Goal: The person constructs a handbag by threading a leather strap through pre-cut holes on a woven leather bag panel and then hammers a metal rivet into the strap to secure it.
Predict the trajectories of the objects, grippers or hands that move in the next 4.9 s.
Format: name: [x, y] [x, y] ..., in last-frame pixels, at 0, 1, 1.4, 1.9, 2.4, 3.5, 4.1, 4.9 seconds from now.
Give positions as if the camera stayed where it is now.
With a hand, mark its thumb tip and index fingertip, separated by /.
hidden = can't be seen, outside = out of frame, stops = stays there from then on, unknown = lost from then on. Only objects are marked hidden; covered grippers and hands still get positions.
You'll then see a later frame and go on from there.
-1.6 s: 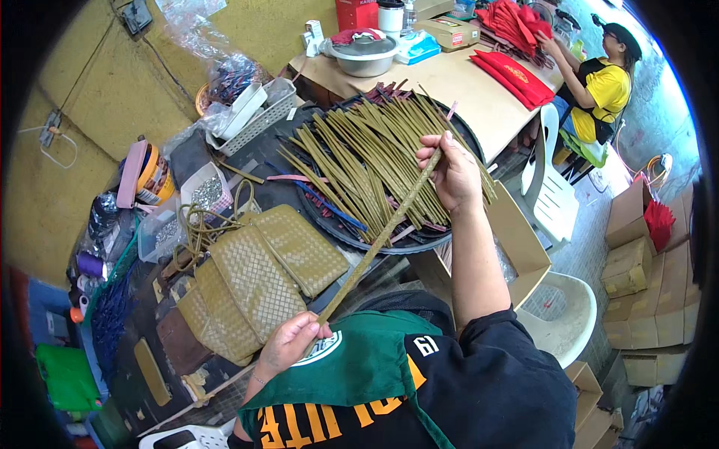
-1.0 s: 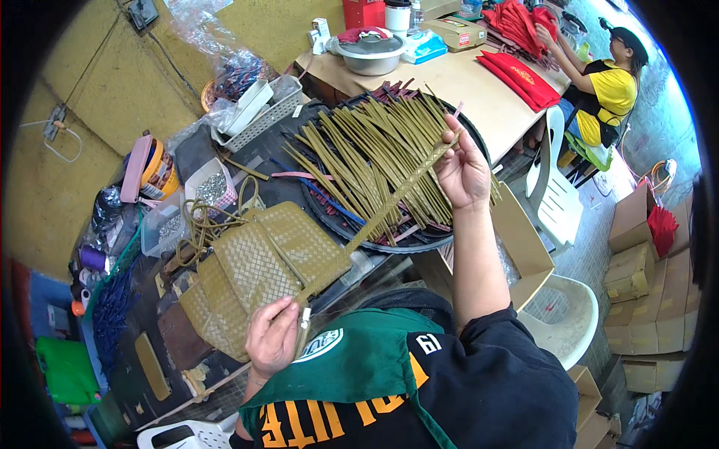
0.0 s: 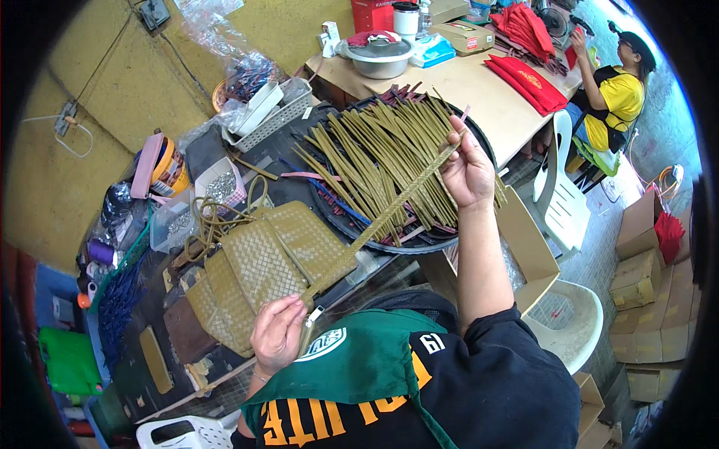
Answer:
olive leather strap: [388, 213] [372, 230] [370, 233] [373, 231] [375, 237] [357, 229] [348, 240] [347, 235]
olive woven leather pouch: hidden [303, 340] [303, 340] [303, 339] [302, 344] [303, 359] [304, 364] [299, 354]
left hand: [303, 309]/[298, 304] [303, 298]/[302, 293] [303, 300]/[301, 294] [307, 299]/[305, 292] [306, 299]/[306, 292] [316, 300]/[320, 302] [326, 311]/[324, 308] [311, 300]/[317, 305]
right hand: [469, 134]/[453, 119] [458, 152]/[445, 140] [459, 152]/[445, 139] [457, 148]/[445, 140] [449, 148]/[444, 147] [333, 265]/[327, 262] [325, 288]/[320, 282] [374, 304]/[377, 302]

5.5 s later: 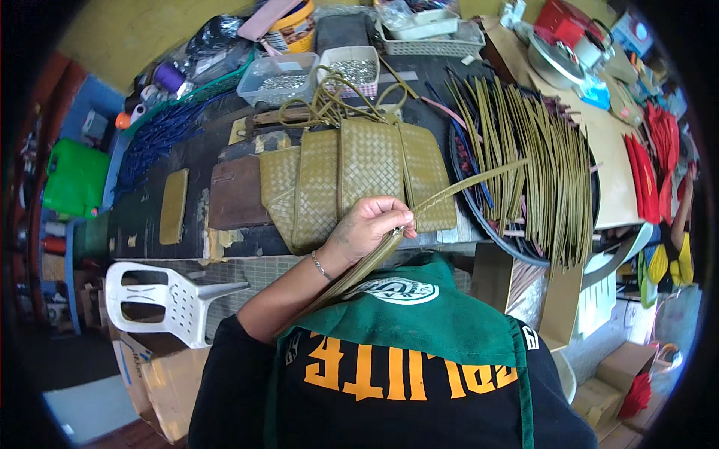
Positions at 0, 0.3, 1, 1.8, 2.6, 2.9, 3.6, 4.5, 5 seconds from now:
olive leather strap: [466, 183] [445, 181] [485, 198] [155, 158] [164, 167] [198, 157] [217, 154] [259, 175] [282, 183]
olive woven leather pouch: [348, 281] [336, 292] [284, 298] [209, 302] [142, 284] [178, 270] [183, 264] hidden hidden
left hand: [407, 214]/[411, 222] [394, 224]/[399, 230] [431, 252]/[427, 254] [174, 272]/[199, 275] [162, 220]/[166, 221] [200, 188]/[203, 193] [213, 202]/[210, 198] [208, 254]/[202, 248] [206, 240]/[199, 232]
right hand: [462, 309]/[463, 308] [459, 298]/[466, 294] [444, 242]/[451, 217] [364, 45]/[367, 47] [381, 66]/[386, 65] [273, 101]/[276, 98] [222, 195]/[220, 192] [267, 141]/[265, 123] [260, 141]/[265, 128]

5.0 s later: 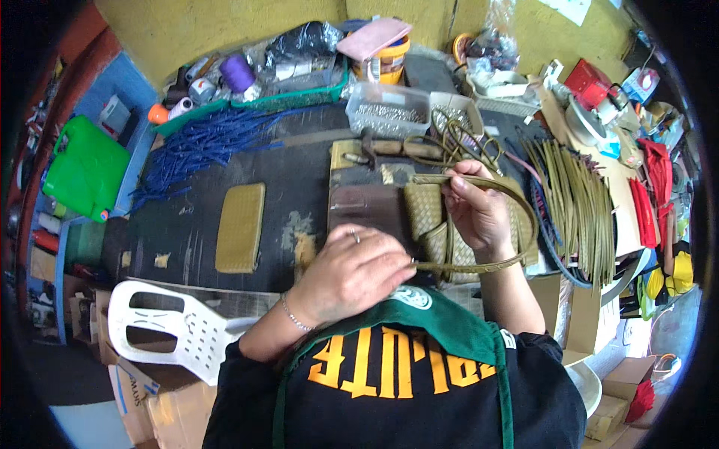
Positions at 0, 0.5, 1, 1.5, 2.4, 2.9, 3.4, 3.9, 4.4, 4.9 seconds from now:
olive leather strap: [531, 224] [523, 266] [522, 277] [518, 291] [496, 344] [500, 333] [526, 255] [511, 237] [513, 225] [517, 248]
left hand: [407, 275]/[404, 266] [396, 268]/[394, 257] [394, 268]/[391, 256] [392, 272]/[393, 257] [398, 286]/[401, 275] [396, 281]/[403, 270] [389, 279]/[390, 262] [371, 255]/[369, 240] [375, 251]/[374, 235] [383, 262]/[382, 249]
right hand: [461, 178]/[460, 166] [427, 253]/[436, 239] [424, 258]/[432, 246] [419, 271]/[421, 249] [417, 295]/[421, 280] [419, 287]/[421, 271] [419, 265]/[409, 251] [408, 133]/[407, 129] [402, 126]/[403, 124] [410, 114]/[410, 114]

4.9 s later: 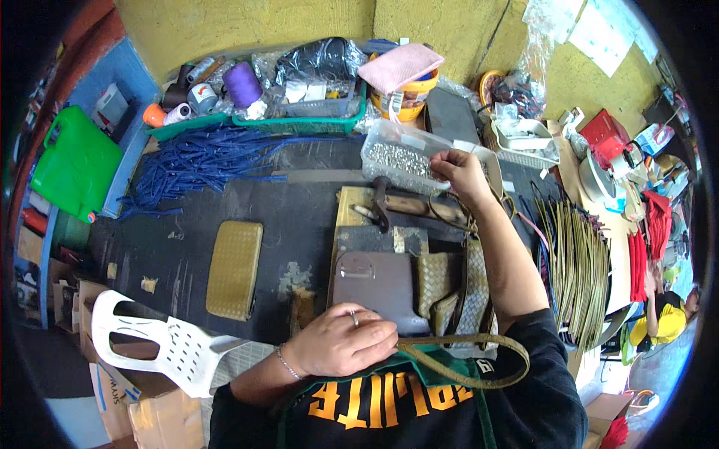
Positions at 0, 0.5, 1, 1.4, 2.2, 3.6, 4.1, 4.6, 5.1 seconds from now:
olive leather strap: [522, 357] [522, 373] [520, 377] [521, 379] [518, 401] [536, 260] [535, 251] [518, 224] [533, 235]
olive woven leather pouch: hidden hidden hidden hidden hidden hidden hidden [319, 366] [346, 363]
small metal rivet: hidden [416, 342] [412, 357] [410, 351] [410, 363] hidden hidden hidden hidden
left hand: [390, 350]/[392, 338] [398, 354]/[404, 351] [396, 363]/[400, 358] [394, 362]/[399, 357] [393, 368]/[398, 368] [409, 359]/[414, 305] [420, 346]/[422, 307] [415, 333]/[413, 343] [508, 324]/[522, 315]
right hand: [433, 164]/[432, 163] [419, 345]/[415, 338] [416, 360]/[413, 353] [418, 363]/[416, 350] [417, 370]/[418, 357] [408, 338]/[413, 322] [412, 329]/[413, 318] [431, 330]/[427, 316] [455, 345]/[487, 298]

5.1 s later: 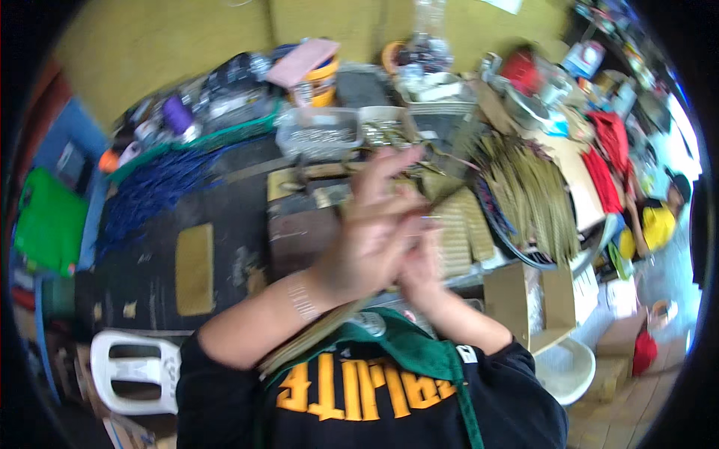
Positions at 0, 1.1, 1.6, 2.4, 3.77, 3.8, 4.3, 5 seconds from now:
olive leather strap: [455, 163] hidden [429, 148] [429, 148] [429, 148] [429, 148] [429, 148] hidden
olive woven leather pouch: [315, 335] hidden [468, 215] stops
olive woven leather pouch: [194, 269] [168, 224] [405, 346] [486, 321] [478, 305] [476, 305] [475, 304] [458, 347]
left hand: [421, 220]/[431, 207] [221, 251]/[209, 242] [369, 309]/[355, 305] [468, 286]/[447, 273] [457, 266]/[463, 247] [454, 262]/[463, 246] [453, 265]/[466, 245] [440, 319]/[453, 295]
right hand: [390, 269]/[409, 217] [350, 246]/[343, 232] [428, 240]/[414, 233] [532, 215]/[521, 222] [523, 211]/[514, 213] [523, 211]/[514, 213] [515, 214]/[510, 209] [498, 250]/[500, 243]

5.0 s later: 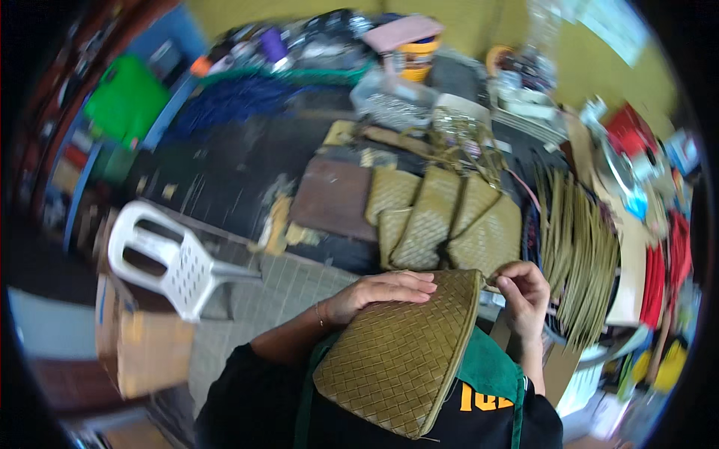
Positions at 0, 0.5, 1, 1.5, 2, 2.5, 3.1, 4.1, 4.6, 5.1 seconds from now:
olive woven leather pouch: [399, 350] [301, 353] [240, 288] [257, 257] [260, 258] [259, 258] [260, 259] stops
wooden-handled hammer: [388, 138] [388, 138] [388, 138] [398, 141] [388, 143] [400, 86] [338, 204] [340, 203] [344, 209] [350, 192]
left hand: [402, 315]/[425, 298] [337, 304]/[344, 247] [287, 229]/[292, 235] [297, 202]/[294, 214] [308, 204]/[303, 214] stops
right hand: [498, 279]/[503, 273] [358, 263]/[360, 261] [289, 215]/[290, 212] [417, 153]/[414, 140] [399, 142]/[404, 141] [386, 104]/[397, 95] [345, 217]/[355, 198] [347, 218]/[355, 201] [348, 220]/[356, 202] [351, 210]/[363, 195]

